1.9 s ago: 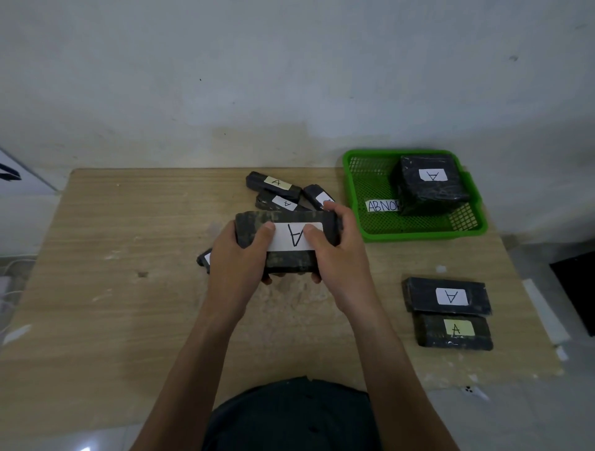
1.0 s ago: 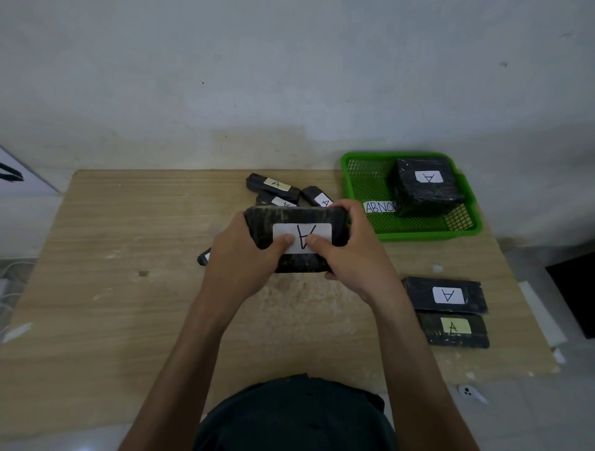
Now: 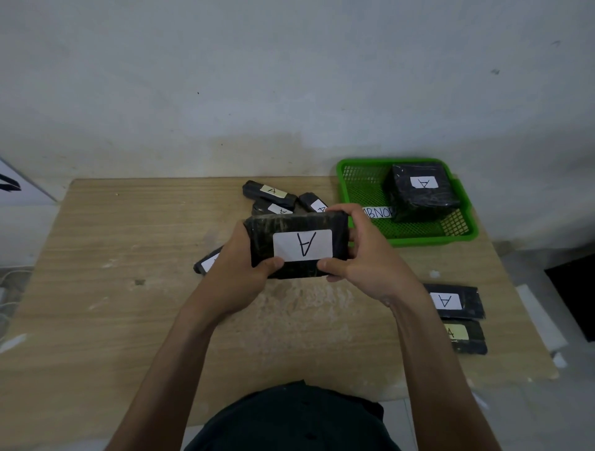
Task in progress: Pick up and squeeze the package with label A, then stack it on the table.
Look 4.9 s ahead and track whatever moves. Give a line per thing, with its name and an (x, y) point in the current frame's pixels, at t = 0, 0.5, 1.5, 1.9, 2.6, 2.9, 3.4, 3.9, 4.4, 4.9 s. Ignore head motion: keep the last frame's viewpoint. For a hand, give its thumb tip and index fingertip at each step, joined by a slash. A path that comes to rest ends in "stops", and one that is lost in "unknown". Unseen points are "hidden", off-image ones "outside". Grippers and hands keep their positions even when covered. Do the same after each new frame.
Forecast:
wide flat black package with white A label: (297, 245) (296, 243) (303, 243) (303, 241) (298, 242) (302, 256) stops
left hand: (279, 255)/(269, 223) (284, 232)/(278, 222) (263, 221)/(274, 234) (259, 216)/(276, 234) (287, 249)/(271, 219) (304, 268)/(274, 227) (287, 256)/(290, 244) (271, 243)/(285, 245) (287, 241)/(287, 254) (259, 234)/(279, 243)
right hand: (316, 262)/(324, 214) (305, 244)/(315, 222) (332, 216)/(327, 221) (341, 216)/(333, 227) (329, 246)/(332, 207) (305, 274)/(321, 225) (328, 254)/(323, 227) (337, 255)/(326, 230) (305, 242)/(318, 250) (332, 233)/(323, 241)

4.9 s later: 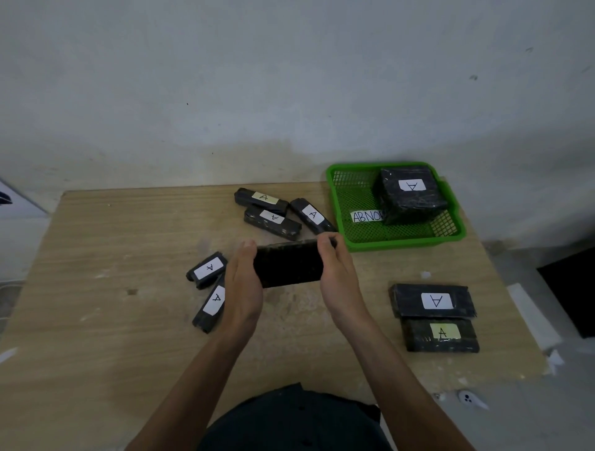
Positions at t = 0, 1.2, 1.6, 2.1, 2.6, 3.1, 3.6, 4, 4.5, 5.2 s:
wide flat black package with white A label: (289, 263) (294, 262) (306, 259) (300, 262) (288, 265) (301, 270) (305, 283) (333, 308) (377, 321) (371, 330)
left hand: (248, 238)/(268, 247) (268, 233)/(291, 247) (295, 245)/(311, 251) (293, 277)/(294, 250) (268, 231)/(288, 241) (290, 250)/(297, 258) (286, 251)/(299, 258) (322, 296)/(316, 276) (364, 317)/(368, 318) (268, 292)/(264, 285)
right hand: (318, 235)/(311, 243) (313, 238)/(297, 240) (331, 246)/(317, 249) (312, 252)/(304, 241) (302, 271)/(298, 247) (312, 246)/(309, 258) (330, 248)/(313, 263) (347, 283)/(346, 283) (377, 311)/(382, 311) (302, 280)/(300, 271)

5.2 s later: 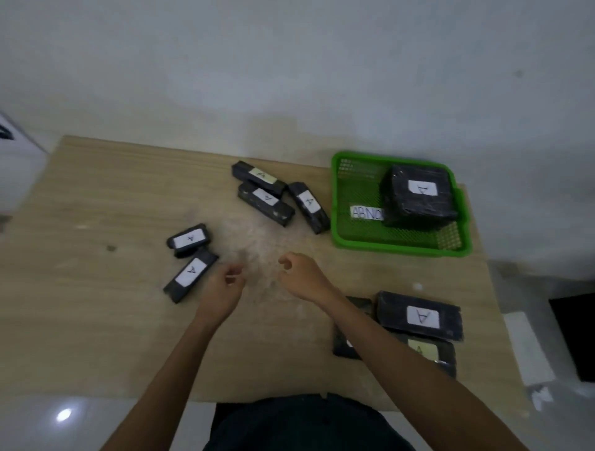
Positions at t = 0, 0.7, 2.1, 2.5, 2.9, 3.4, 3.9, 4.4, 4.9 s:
long narrow black package with white A label: (191, 274) (191, 269) (219, 230) (226, 228) (239, 224) (232, 225) (234, 228) (228, 226) (230, 214)
left hand: (242, 275)/(241, 266) (178, 277)/(169, 282) (197, 234)/(190, 198) (209, 217)/(197, 202) (221, 219)/(210, 198) (206, 202)/(203, 199) (197, 212)/(209, 212) (212, 216)/(201, 211) (181, 192)/(205, 189)
right hand: (279, 269)/(281, 259) (201, 260)/(218, 243) (235, 233)/(247, 212) (236, 224)/(256, 210) (260, 208)/(269, 211) (270, 207)/(268, 208) (255, 223)/(258, 207) (246, 219)/(258, 213) (278, 204)/(261, 202)

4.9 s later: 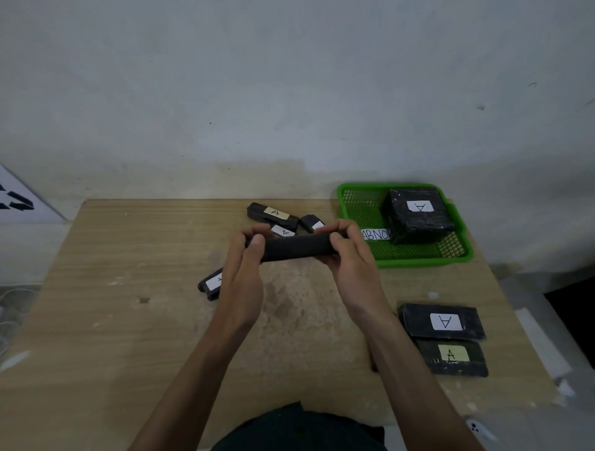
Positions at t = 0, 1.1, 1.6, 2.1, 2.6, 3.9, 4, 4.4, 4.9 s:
long narrow black package with white A label: (295, 246) (293, 258) (289, 260) (291, 266) (295, 257) (304, 265) (303, 263) (285, 274) (300, 263)
left hand: (253, 234)/(273, 229) (265, 246)/(269, 233) (267, 258)/(264, 231) (278, 253)/(270, 250) (251, 246)/(271, 242) (294, 251)/(310, 237) (294, 248)/(310, 233) (285, 253)/(283, 225) (302, 281)/(302, 246)
right hand: (328, 233)/(319, 234) (321, 248)/(322, 233) (319, 262)/(327, 237) (296, 251)/(315, 252) (322, 237)/(326, 239) (306, 251)/(290, 250) (306, 253)/(286, 244) (280, 279)/(284, 238) (294, 279)/(301, 246)

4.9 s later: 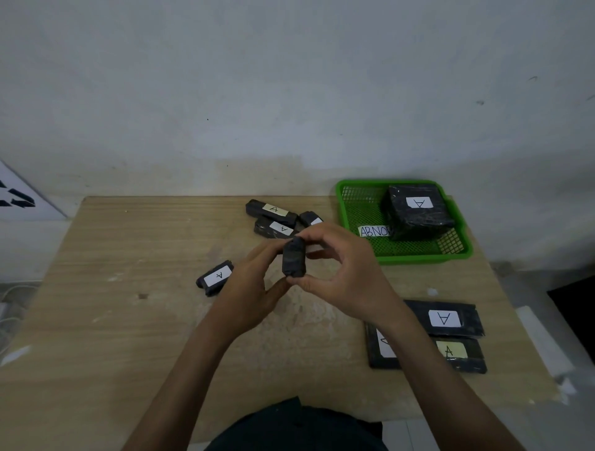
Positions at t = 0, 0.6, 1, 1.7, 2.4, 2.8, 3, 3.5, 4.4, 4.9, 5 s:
long narrow black package with white A label: (294, 258) (294, 257) (290, 259) (290, 267) (292, 266) (297, 261) (297, 262) (293, 264) (291, 266) (287, 268) (286, 270)
left hand: (296, 275)/(296, 240) (298, 273)/(295, 241) (298, 279)/(294, 245) (294, 267)/(283, 226) (300, 269)/(291, 230) (305, 274)/(293, 228) (302, 281)/(289, 231) (304, 280)/(285, 227) (285, 258)/(286, 241) (280, 253)/(296, 239) (276, 253)/(296, 244)
right hand: (287, 274)/(294, 240) (288, 273)/(294, 239) (292, 272)/(297, 238) (304, 300)/(301, 271) (292, 266)/(292, 232) (289, 275)/(293, 237) (287, 280)/(292, 239) (287, 277)/(290, 237) (295, 266)/(295, 242) (289, 254)/(280, 233) (288, 253)/(275, 243)

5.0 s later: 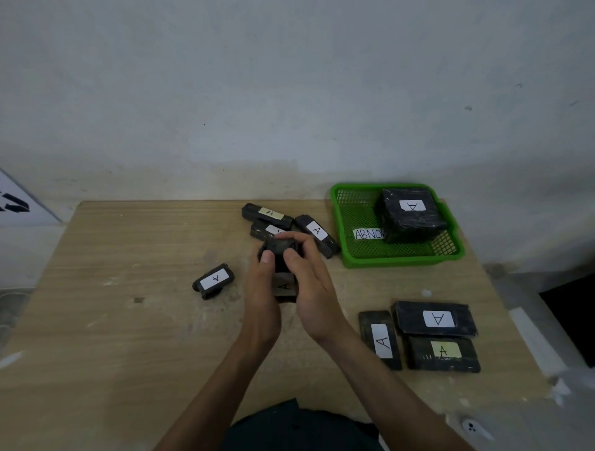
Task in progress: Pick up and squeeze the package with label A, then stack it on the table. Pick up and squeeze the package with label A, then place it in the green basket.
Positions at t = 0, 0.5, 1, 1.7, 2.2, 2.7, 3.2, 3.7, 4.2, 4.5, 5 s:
long narrow black package with white A label: (282, 270) (282, 269) (320, 309) (340, 337) (355, 336) stops
short bulging black package with white A label: (214, 280) (214, 280) (214, 280) (214, 280) (214, 280) (213, 281) (218, 285) (252, 278) (319, 245) (340, 240) (342, 237)
left hand: (272, 253)/(291, 244) (280, 257)/(292, 257) (309, 317)/(307, 303) (330, 350)/(330, 347) (325, 325)/(320, 317) (216, 299)/(210, 292) (204, 284)/(204, 291) (237, 268)/(231, 268) (323, 237)/(319, 228) (350, 237)/(345, 226) (350, 231)/(354, 222)
right hand: (284, 253)/(271, 243) (288, 252)/(276, 249) (349, 284)/(340, 279) (351, 323)/(341, 312) (347, 302)/(339, 292) (271, 267)/(263, 260) (223, 283)/(225, 271) (254, 274)/(261, 253) (330, 253)/(335, 221) (356, 249)/(362, 223) (360, 239)/(363, 217)

